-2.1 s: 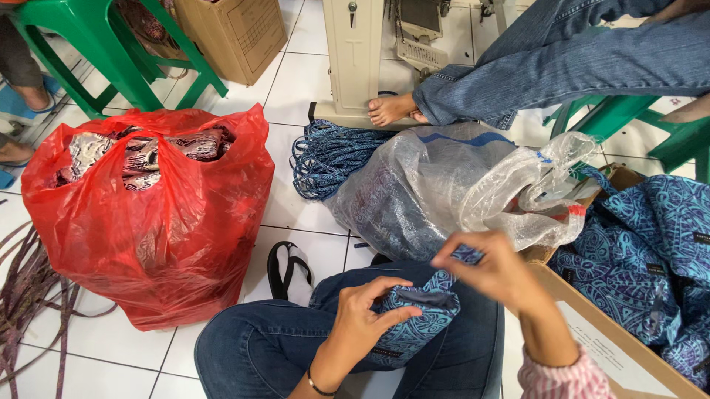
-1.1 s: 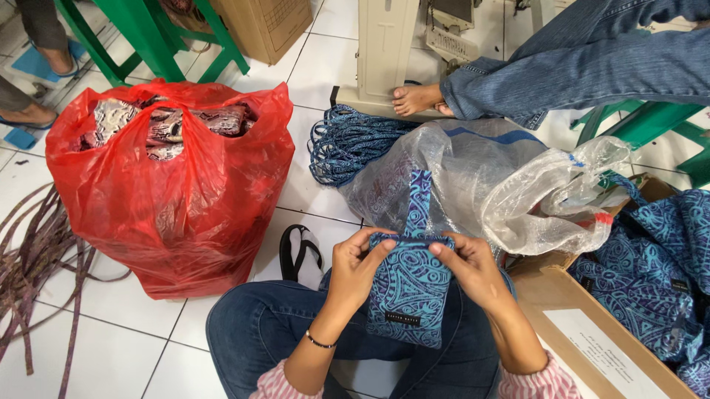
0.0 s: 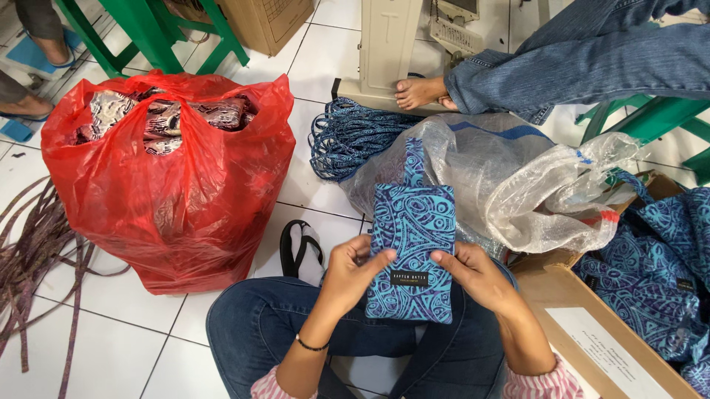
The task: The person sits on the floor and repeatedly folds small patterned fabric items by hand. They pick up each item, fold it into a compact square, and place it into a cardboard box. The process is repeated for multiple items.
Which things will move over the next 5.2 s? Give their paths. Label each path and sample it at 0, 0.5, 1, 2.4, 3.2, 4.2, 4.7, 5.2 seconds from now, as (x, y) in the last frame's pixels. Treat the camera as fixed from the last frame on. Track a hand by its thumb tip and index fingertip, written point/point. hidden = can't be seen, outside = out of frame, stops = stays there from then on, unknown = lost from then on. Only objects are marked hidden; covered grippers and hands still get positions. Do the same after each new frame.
blue patterned fabric pouch: (412, 254) (402, 240) (384, 231) (419, 283) (396, 261) (401, 311) (396, 299) (386, 283)
left hand: (392, 255)/(393, 252) (386, 257)/(387, 259) (380, 257)/(378, 246) (428, 289)/(417, 277) (365, 247)/(312, 214) (387, 270)/(393, 264) (386, 253)/(391, 250) (367, 231)/(374, 239)
right hand: (436, 255)/(425, 260) (424, 276)/(428, 289) (417, 276)/(424, 274) (439, 291)/(449, 281) (430, 283)/(435, 289) (423, 276)/(423, 276) (408, 230)/(421, 222) (406, 261)/(382, 234)

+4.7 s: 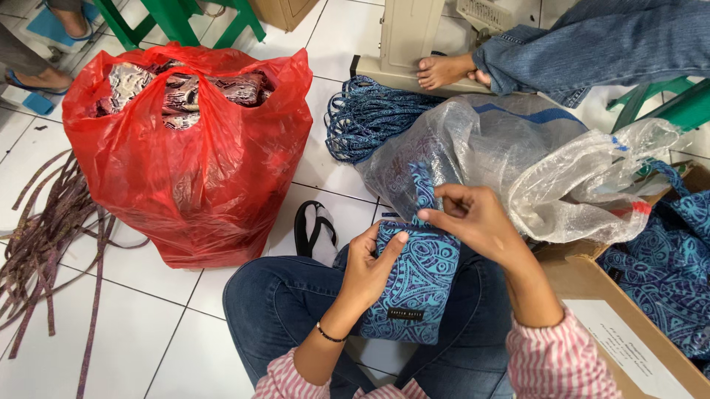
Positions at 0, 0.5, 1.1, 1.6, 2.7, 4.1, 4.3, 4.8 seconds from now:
blue patterned fabric pouch: (413, 283) (405, 266) (397, 249) (308, 214) (288, 197) (337, 220) (356, 226) (374, 253)
left hand: (405, 236)/(410, 233) (387, 213)/(393, 221) (368, 196)/(377, 192) (283, 182)/(276, 179) (259, 169)/(247, 165) (331, 209)/(320, 189) (353, 216)/(343, 196) (364, 237)/(354, 215)
right hand: (428, 214)/(442, 206) (425, 245)/(403, 217) (403, 246)/(396, 220) (313, 203)/(296, 188) (293, 194)/(287, 194) (338, 130)/(344, 153) (362, 136)/(365, 161) (362, 186)/(366, 180)

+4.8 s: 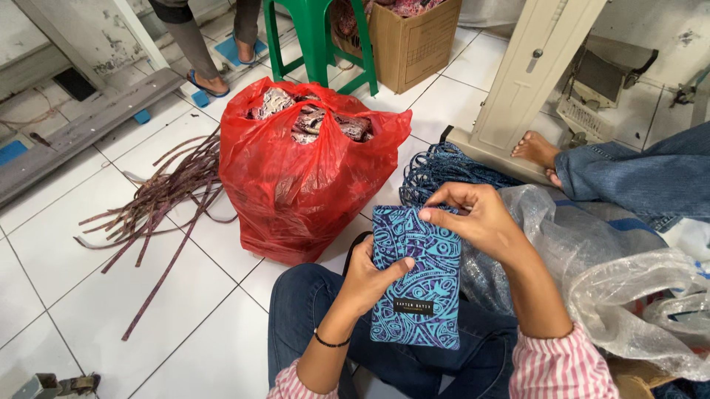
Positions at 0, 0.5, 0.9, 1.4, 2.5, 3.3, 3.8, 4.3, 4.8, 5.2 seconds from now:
blue patterned fabric pouch: (416, 276) (403, 274) (389, 261) (389, 259) (417, 275) (421, 283) (427, 298) (425, 278) (427, 274) (432, 277)
left hand: (411, 260)/(408, 240) (397, 258)/(394, 238) (382, 247)/(383, 232) (388, 244)/(388, 231) (416, 262)/(416, 245) (425, 243)/(421, 229) (434, 251)/(431, 237) (430, 248)/(429, 229) (426, 238)/(428, 227) (428, 232)/(435, 234)
right hand: (424, 217)/(428, 213) (426, 204)/(424, 211) (467, 228)/(458, 225) (398, 274)/(398, 265) (426, 257)/(424, 249) (429, 270)/(429, 259) (455, 242)/(452, 254) (465, 238)/(483, 223) (438, 273)/(433, 260) (445, 276)/(442, 264)

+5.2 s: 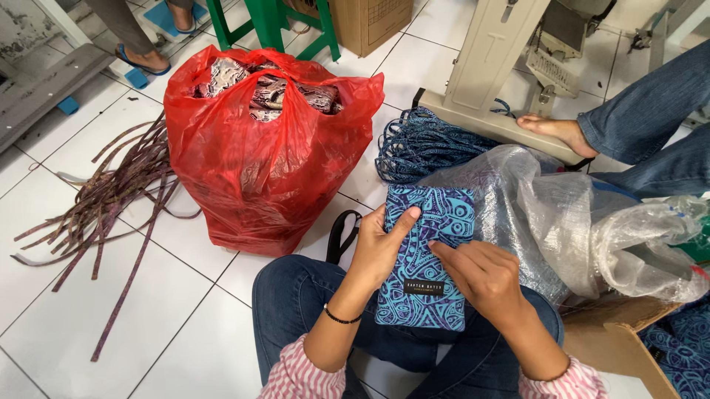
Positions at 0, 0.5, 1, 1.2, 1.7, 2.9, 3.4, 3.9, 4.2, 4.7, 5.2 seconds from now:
blue patterned fabric pouch: (425, 257) (431, 253) (436, 247) (435, 245) (450, 245) (437, 265) (437, 264) (433, 268) (426, 266) (421, 257) (424, 255)
small white chalk piece: hidden hidden hidden hidden hidden (455, 248) (446, 243) (445, 252) (436, 256) (435, 261) (441, 264)
left hand: (416, 211)/(422, 211) (404, 192)/(425, 208) (439, 214)/(435, 205) (437, 212)/(433, 204) (448, 222)/(445, 205) (435, 252)/(435, 240) (435, 252)/(434, 241) (433, 262)/(430, 250) (430, 262)/(426, 252) (428, 269)/(421, 259) (428, 273)/(422, 261)
right hand: (439, 254)/(435, 242) (447, 254)/(437, 240) (453, 253)/(449, 238) (480, 222)/(485, 215) (458, 243)/(454, 235) (464, 252)/(464, 242) (453, 247)/(455, 238) (449, 256)/(456, 251) (437, 264)/(445, 263) (437, 270)/(444, 269) (440, 271)/(446, 270)

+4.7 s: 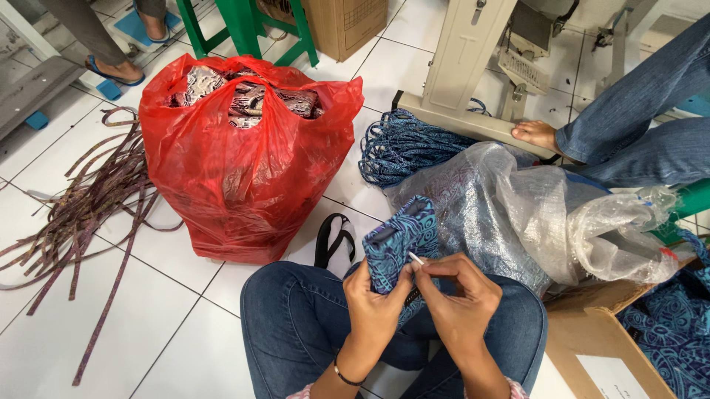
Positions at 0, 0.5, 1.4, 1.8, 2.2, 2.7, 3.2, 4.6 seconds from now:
blue patterned fabric pouch: (403, 255) (404, 253) (415, 278) (453, 287) outside hidden hidden outside
small white chalk piece: (416, 258) (422, 261) (472, 249) hidden hidden hidden hidden hidden
left hand: (410, 267)/(402, 257) (411, 271)/(404, 258) (410, 266)/(407, 256) (429, 262)/(436, 259) (429, 244)/(433, 236) (406, 235)/(408, 228) (502, 225)/(503, 207) (559, 246)/(592, 194)
right hand: (418, 267)/(425, 265) (422, 267)/(427, 266) (477, 256)/(479, 242) (478, 304)/(468, 296) outside (624, 288)/(618, 272) (504, 209)/(501, 199) (650, 273)/(648, 276)

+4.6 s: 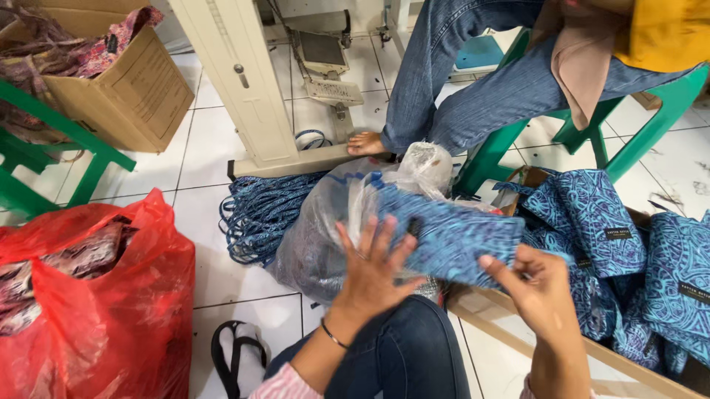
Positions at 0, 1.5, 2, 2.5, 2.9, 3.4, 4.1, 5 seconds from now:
blue patterned fabric pouch: (449, 236) (363, 376) outside (353, 382) (342, 381) (323, 352) (314, 365) outside
left hand: (413, 271)/(405, 222) (333, 385)/(327, 356) outside outside/(307, 335) (316, 373)/(308, 338) (301, 345)/(289, 353) (289, 356)/(284, 331) (293, 366)/(292, 348)
right hand: (483, 262)/(484, 263) (382, 349)/(376, 319) (397, 391)/(408, 365) (384, 365)/(373, 323) (373, 345)/(373, 335) (339, 284)/(337, 288) (332, 328)/(322, 322) (328, 343)/(324, 337)

